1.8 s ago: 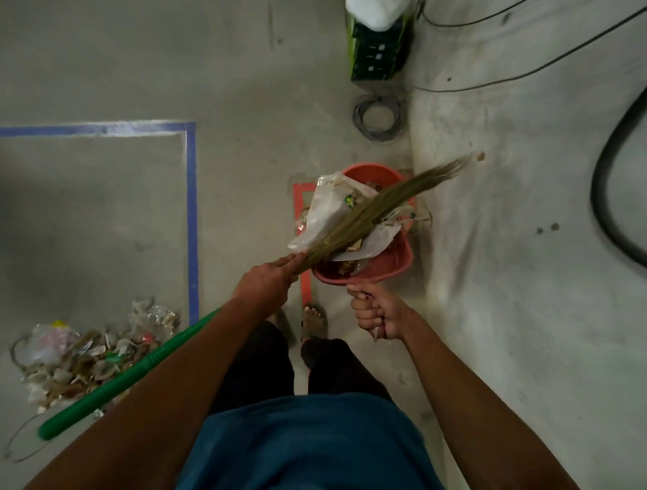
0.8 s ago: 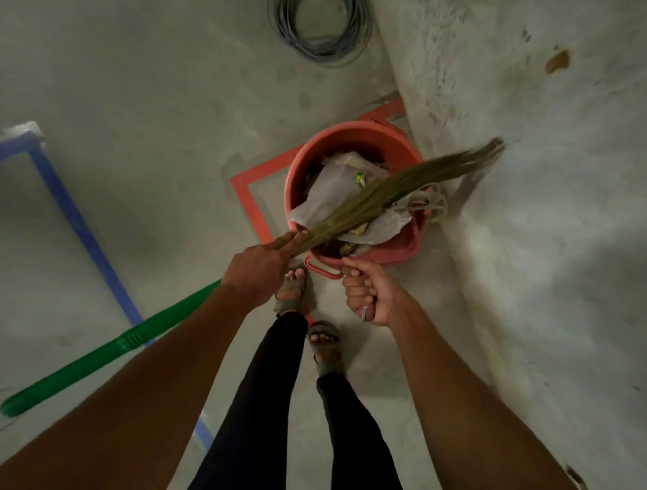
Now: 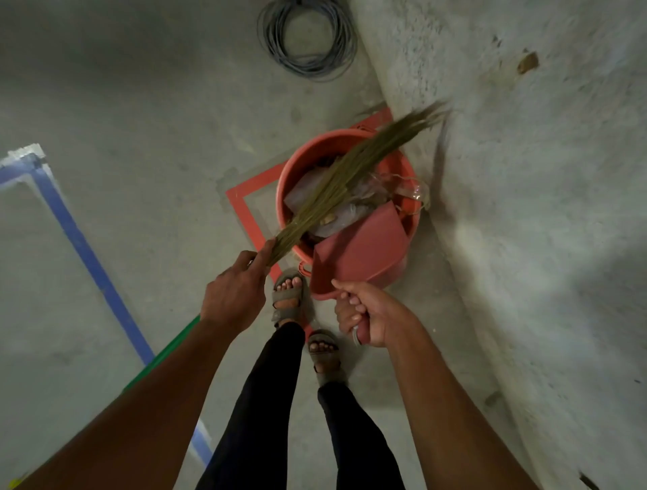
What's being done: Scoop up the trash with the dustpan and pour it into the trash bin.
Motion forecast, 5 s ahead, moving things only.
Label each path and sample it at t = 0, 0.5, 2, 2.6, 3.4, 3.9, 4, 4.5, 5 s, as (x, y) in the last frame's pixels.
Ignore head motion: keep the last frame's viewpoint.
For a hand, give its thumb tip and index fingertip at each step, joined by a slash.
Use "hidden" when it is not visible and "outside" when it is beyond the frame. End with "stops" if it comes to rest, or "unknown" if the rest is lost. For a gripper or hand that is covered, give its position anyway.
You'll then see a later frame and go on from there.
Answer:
grass broom with green handle: (284, 240) (313, 242) (346, 253) (384, 296) (343, 321) (377, 320) (389, 307) (416, 244) (425, 242)
red plastic dustpan: (362, 253) (453, 247) (450, 211) (496, 283) (476, 300) (457, 282) (454, 268) (458, 213) (485, 192)
left hand: (267, 270)/(270, 236) (303, 261)/(300, 231) (332, 263)/(331, 244) (371, 315)/(374, 280) (331, 350)/(324, 317) (368, 341)/(363, 311) (380, 325)/(374, 296) (411, 256)/(403, 234) (420, 258)/(409, 236)
right hand: (332, 284)/(347, 295) (392, 282)/(405, 293) (397, 271)/(409, 280) (430, 330)/(439, 337) (424, 342)/(434, 348) (417, 319)/(424, 322) (417, 309)/(422, 310) (419, 253)/(434, 259) (444, 244)/(456, 252)

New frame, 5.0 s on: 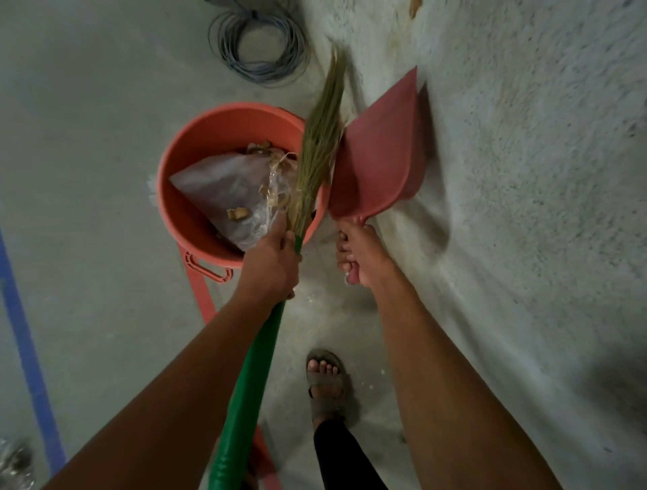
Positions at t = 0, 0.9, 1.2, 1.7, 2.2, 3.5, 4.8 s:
grass broom with green handle: (299, 214) (150, 269) (103, 293) (129, 303) (144, 301) (153, 299) (170, 321)
red plastic dustpan: (377, 157) (288, 158) (243, 213) (240, 212) (230, 203) (226, 196) (179, 239)
left hand: (287, 232)/(282, 207) (157, 301)/(131, 271) (115, 318)/(79, 294) (135, 323)/(113, 310) (149, 321)/(132, 308) (159, 316)/(138, 304) (181, 345)/(165, 325)
right hand: (335, 227)/(347, 235) (287, 252)/(286, 252) (234, 245)/(253, 240) (219, 223)/(236, 224) (214, 211)/(229, 212) (210, 209)/(222, 207) (175, 266)/(184, 274)

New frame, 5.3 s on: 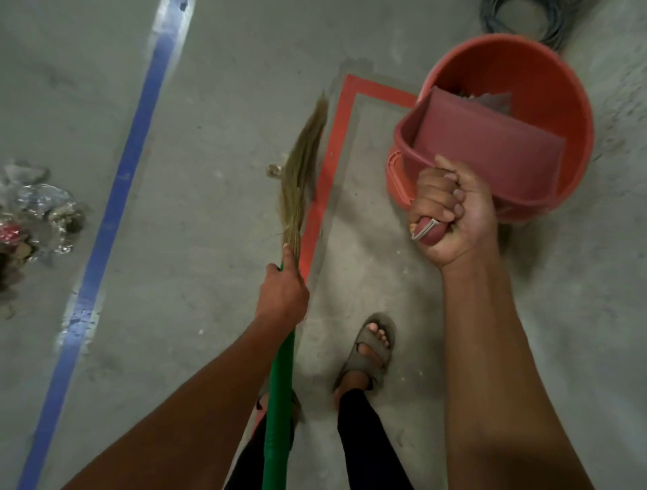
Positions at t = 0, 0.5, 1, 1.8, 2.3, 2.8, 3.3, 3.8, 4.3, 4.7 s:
grass broom with green handle: (292, 230) (289, 236) (268, 213) (187, 239) (113, 217) outside (60, 233) (3, 288) outside outside
red plastic dustpan: (480, 154) (406, 156) (327, 169) (189, 173) (98, 191) (20, 162) (12, 143) outside outside outside
left hand: (296, 274)/(284, 243) (293, 270)/(284, 249) (275, 241)/(262, 216) (197, 269)/(187, 247) (137, 250)/(112, 224) (22, 261)/(0, 257) (88, 263)/(59, 244) (41, 319)/(12, 297) (7, 294)/outside (3, 314)/outside
right hand: (429, 165)/(445, 181) (360, 181)/(375, 197) (290, 207)/(307, 218) (177, 230)/(191, 237) (98, 263)/(104, 270) (37, 233)/(44, 230) (50, 220)/(51, 216) (30, 264)/(31, 258) (8, 273)/(3, 268) (16, 264)/(10, 256)

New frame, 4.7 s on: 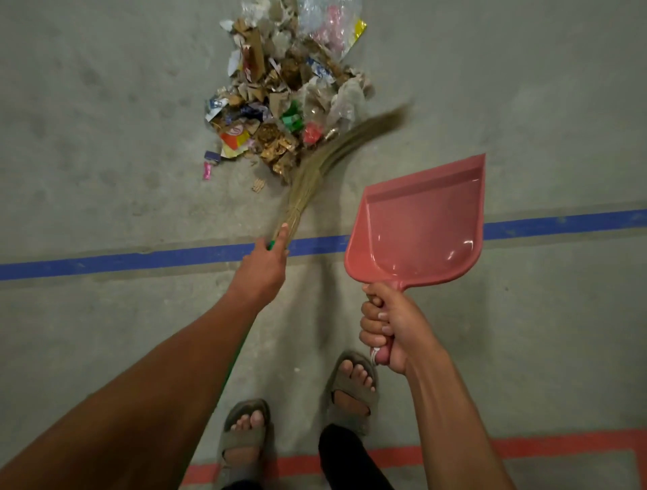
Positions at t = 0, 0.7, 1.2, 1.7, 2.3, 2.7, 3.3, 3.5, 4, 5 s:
grass broom with green handle: (292, 216) (245, 147) (220, 98) (227, 115) (266, 101) (255, 149) (263, 160) (265, 151) outside hidden
red plastic dustpan: (418, 226) (335, 213) (283, 192) (262, 197) (285, 157) (304, 167) (303, 156) (310, 146) outside hidden
bunch of cardboard scraps and clear wrappers: (306, 131) (306, 131) (306, 131) (306, 131) (306, 131) (320, 158) (320, 159) (325, 151) (349, 34) hidden
left hand: (284, 249)/(284, 223) (240, 168)/(231, 139) (214, 111)/(206, 85) (225, 126)/(217, 100) (258, 110)/(259, 89) (240, 159)/(246, 139) (249, 177)/(257, 153) (242, 179)/(251, 144) (31, 9)/outside unknown
right hand: (365, 292)/(380, 301) (307, 254)/(322, 259) (258, 218)/(277, 230) (238, 228)/(250, 237) (271, 175)/(280, 189) (290, 189)/(298, 200) (283, 193)/(298, 193) (285, 194)/(311, 199) (219, 113)/(353, 141) unknown

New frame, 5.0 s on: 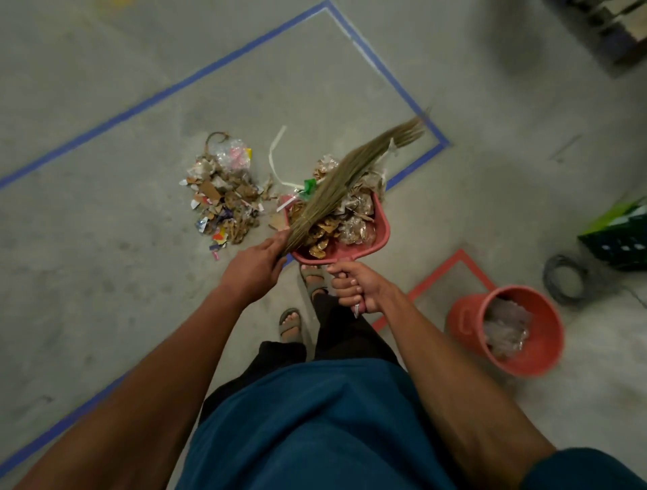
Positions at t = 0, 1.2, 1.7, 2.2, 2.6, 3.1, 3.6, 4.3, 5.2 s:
grass broom with green handle: (299, 230) (548, 352) (548, 344) (514, 307) (523, 298) (528, 298) (526, 307) (530, 354) (519, 327)
red plastic dustpan: (337, 230) (588, 384) (579, 377) (534, 334) (539, 332) (549, 350) (568, 376) (550, 419) (560, 364)
bunch of cardboard scraps and clear wrappers: (341, 214) (594, 372) (584, 372) (535, 332) (534, 325) (535, 332) stops
left hand: (285, 259)/(289, 227) (529, 353)/(552, 340) (531, 337)/(549, 335) (501, 303)/(517, 302) (508, 296)/(524, 292) (515, 298)/(526, 291) (512, 306)/(522, 298) (517, 352)/(528, 344) (503, 330)/(519, 322)
right hand: (328, 274)/(351, 278) (547, 398)/(555, 415) (542, 372)/(551, 386) (511, 328)/(518, 338) (521, 322)/(525, 331) (509, 337)/(518, 340) (526, 360)/(528, 364) (507, 397)/(512, 401) (518, 355)/(523, 362)

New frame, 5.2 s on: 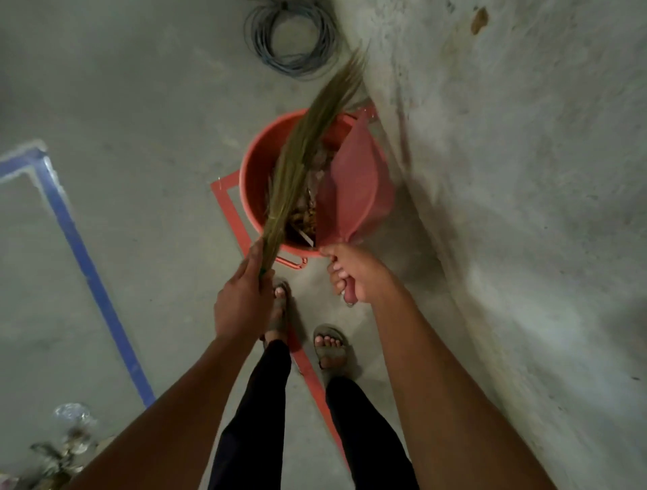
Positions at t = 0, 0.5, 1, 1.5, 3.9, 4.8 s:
grass broom with green handle: (271, 240) (201, 217) (207, 213) (222, 211) (243, 250) (242, 247)
red plastic dustpan: (354, 187) (320, 197) (298, 183) (305, 193) (297, 208) (315, 211)
left hand: (269, 274)/(260, 237) (203, 243)/(184, 212) (204, 232)/(196, 209) (219, 229)/(211, 208) (250, 285)/(239, 258) (251, 277)/(238, 252)
right hand: (324, 253)/(333, 257) (305, 219)/(319, 225) (279, 201)/(297, 203) (295, 211)/(309, 213) (293, 213)/(307, 217) (307, 212)/(320, 212)

